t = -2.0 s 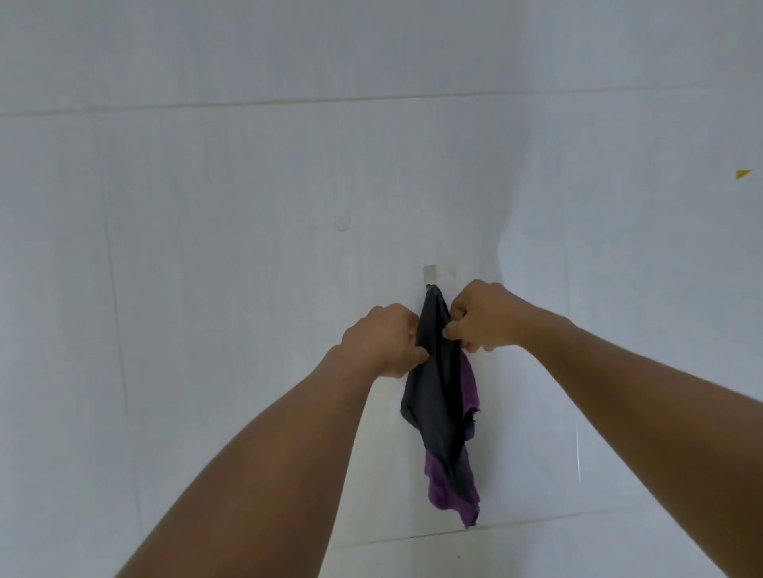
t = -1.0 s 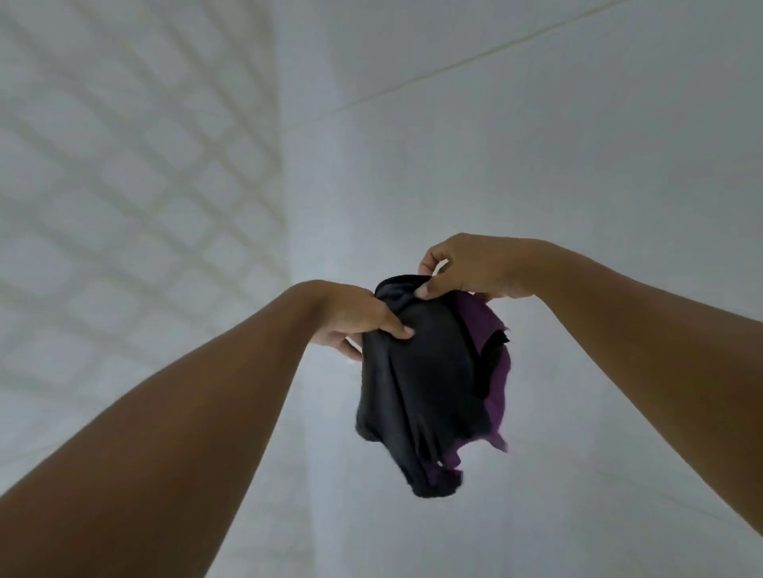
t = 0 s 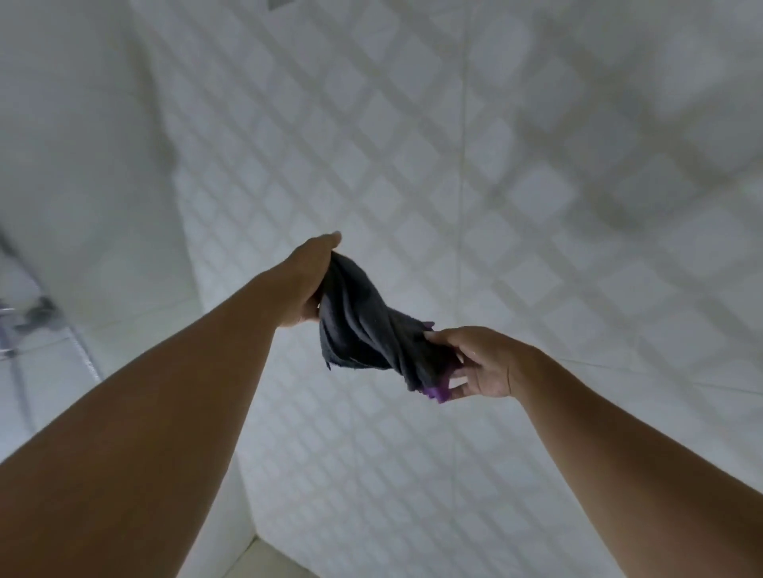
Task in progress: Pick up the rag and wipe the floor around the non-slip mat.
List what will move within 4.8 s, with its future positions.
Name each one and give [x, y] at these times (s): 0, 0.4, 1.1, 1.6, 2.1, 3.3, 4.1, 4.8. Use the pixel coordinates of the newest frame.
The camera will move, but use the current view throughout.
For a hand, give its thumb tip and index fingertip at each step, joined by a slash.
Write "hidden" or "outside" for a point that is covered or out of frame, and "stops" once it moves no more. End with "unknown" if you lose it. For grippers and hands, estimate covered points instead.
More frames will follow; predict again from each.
dark gray and purple rag: [376, 334] [213, 390] outside outside outside outside outside outside
left hand: [346, 236]/[347, 267] [198, 256]/[212, 290] outside outside outside outside outside outside
right hand: [424, 340]/[421, 353] [289, 372]/[299, 398] outside [12, 412]/[25, 416] outside outside outside outside

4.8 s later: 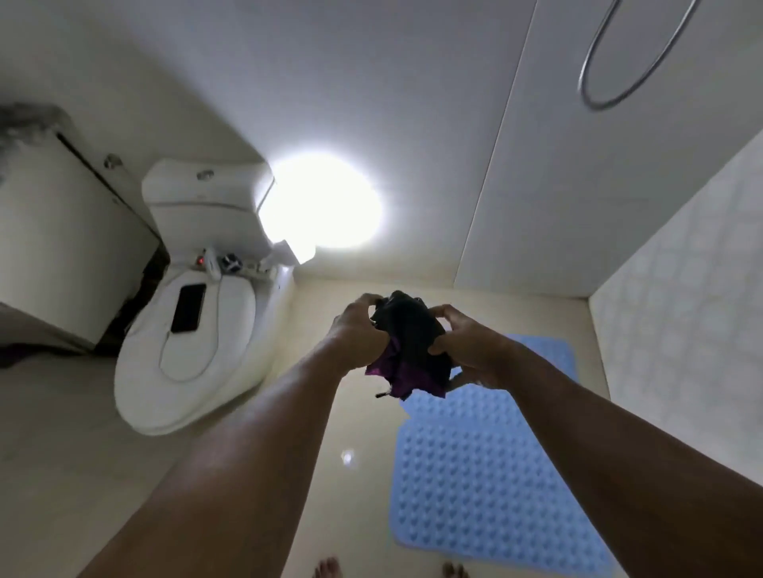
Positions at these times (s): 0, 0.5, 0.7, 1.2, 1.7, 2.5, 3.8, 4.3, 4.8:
dark gray and purple rag: [408, 346] [382, 461] [381, 486] [387, 504] [387, 481] [395, 388] [397, 337] [414, 317] [422, 319]
left hand: [379, 342]/[385, 303] [369, 452]/[374, 433] [373, 478]/[376, 462] [386, 504]/[384, 480] [392, 489]/[389, 466] [399, 389]/[396, 371] [403, 347]/[400, 332] [415, 328]/[419, 314] [422, 346]/[420, 330]
right hand: [437, 353]/[423, 321] [395, 459]/[389, 448] [395, 485]/[392, 476] [397, 475]/[402, 479] [409, 453]/[412, 444] [423, 377]/[433, 364] [424, 377]/[435, 364] [424, 373]/[435, 364] [432, 370]/[434, 362]

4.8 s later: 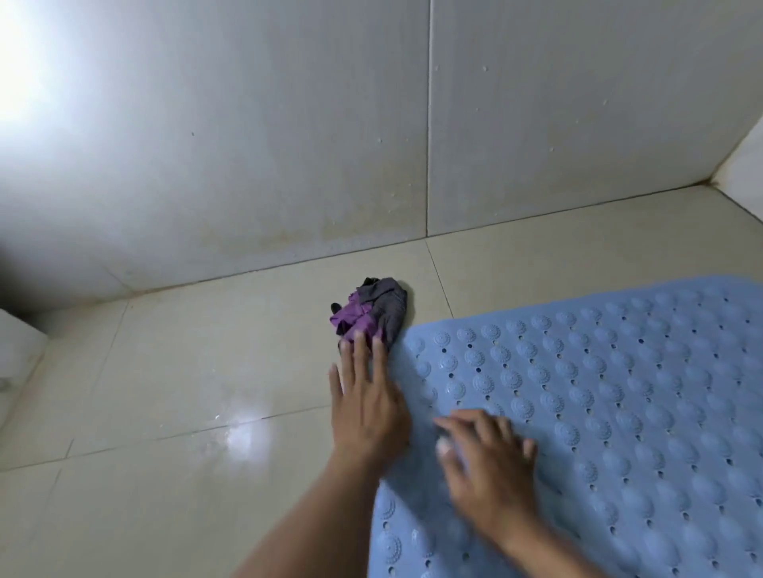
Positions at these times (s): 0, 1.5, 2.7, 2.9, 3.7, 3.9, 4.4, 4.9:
dark gray and purple rag: [372, 312] outside outside outside hidden hidden hidden hidden
left hand: [391, 387]/[375, 342] outside/[722, 377] outside outside outside outside outside outside
right hand: [442, 453]/[441, 424] outside outside outside unknown

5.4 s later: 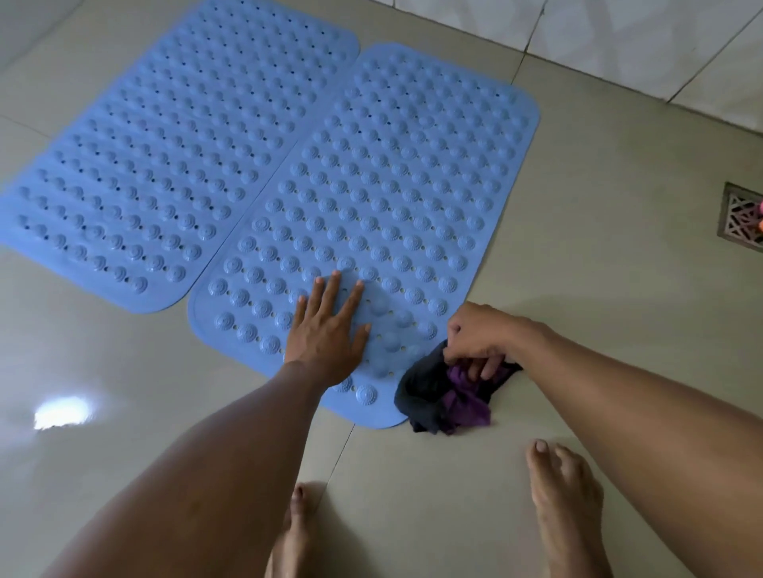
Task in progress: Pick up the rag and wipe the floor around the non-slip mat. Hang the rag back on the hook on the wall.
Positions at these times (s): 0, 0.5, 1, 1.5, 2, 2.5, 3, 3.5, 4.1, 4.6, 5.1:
dark gray and purple rag: [446, 391] [463, 388] [384, 442] [217, 371] [155, 320] [71, 141] outside outside hidden hidden hidden
left hand: [368, 322]/[357, 278] [449, 425]/[461, 376] [358, 476]/[367, 429] [214, 407]/[199, 366] [146, 325]/[138, 326] [33, 120]/[44, 120] outside outside unknown
right hand: [453, 362]/[457, 355] [392, 261]/[399, 230] [354, 275]/[359, 237] [279, 287]/[289, 251] [278, 285]/[290, 252] [95, 134]/[104, 144] outside outside unknown

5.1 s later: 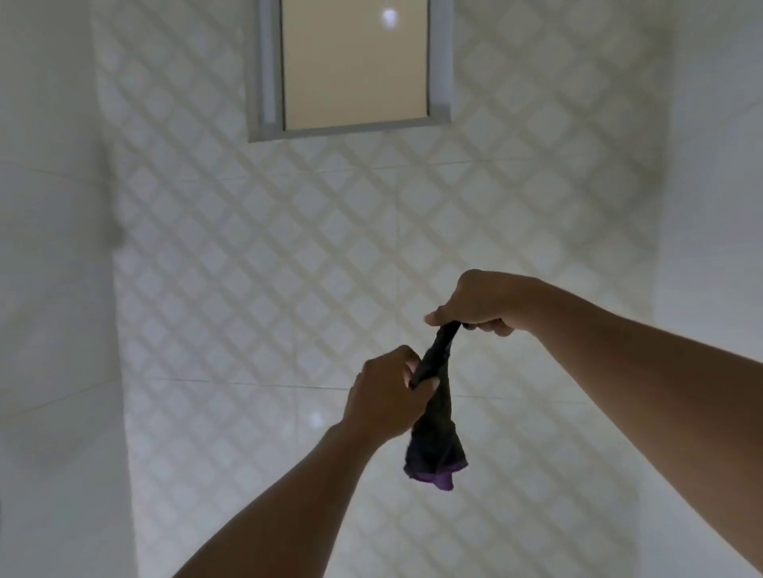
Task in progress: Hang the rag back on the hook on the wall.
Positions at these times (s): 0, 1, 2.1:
dark gray and purple rag: [435, 417] outside hidden
left hand: [435, 379]/[422, 376] outside unknown

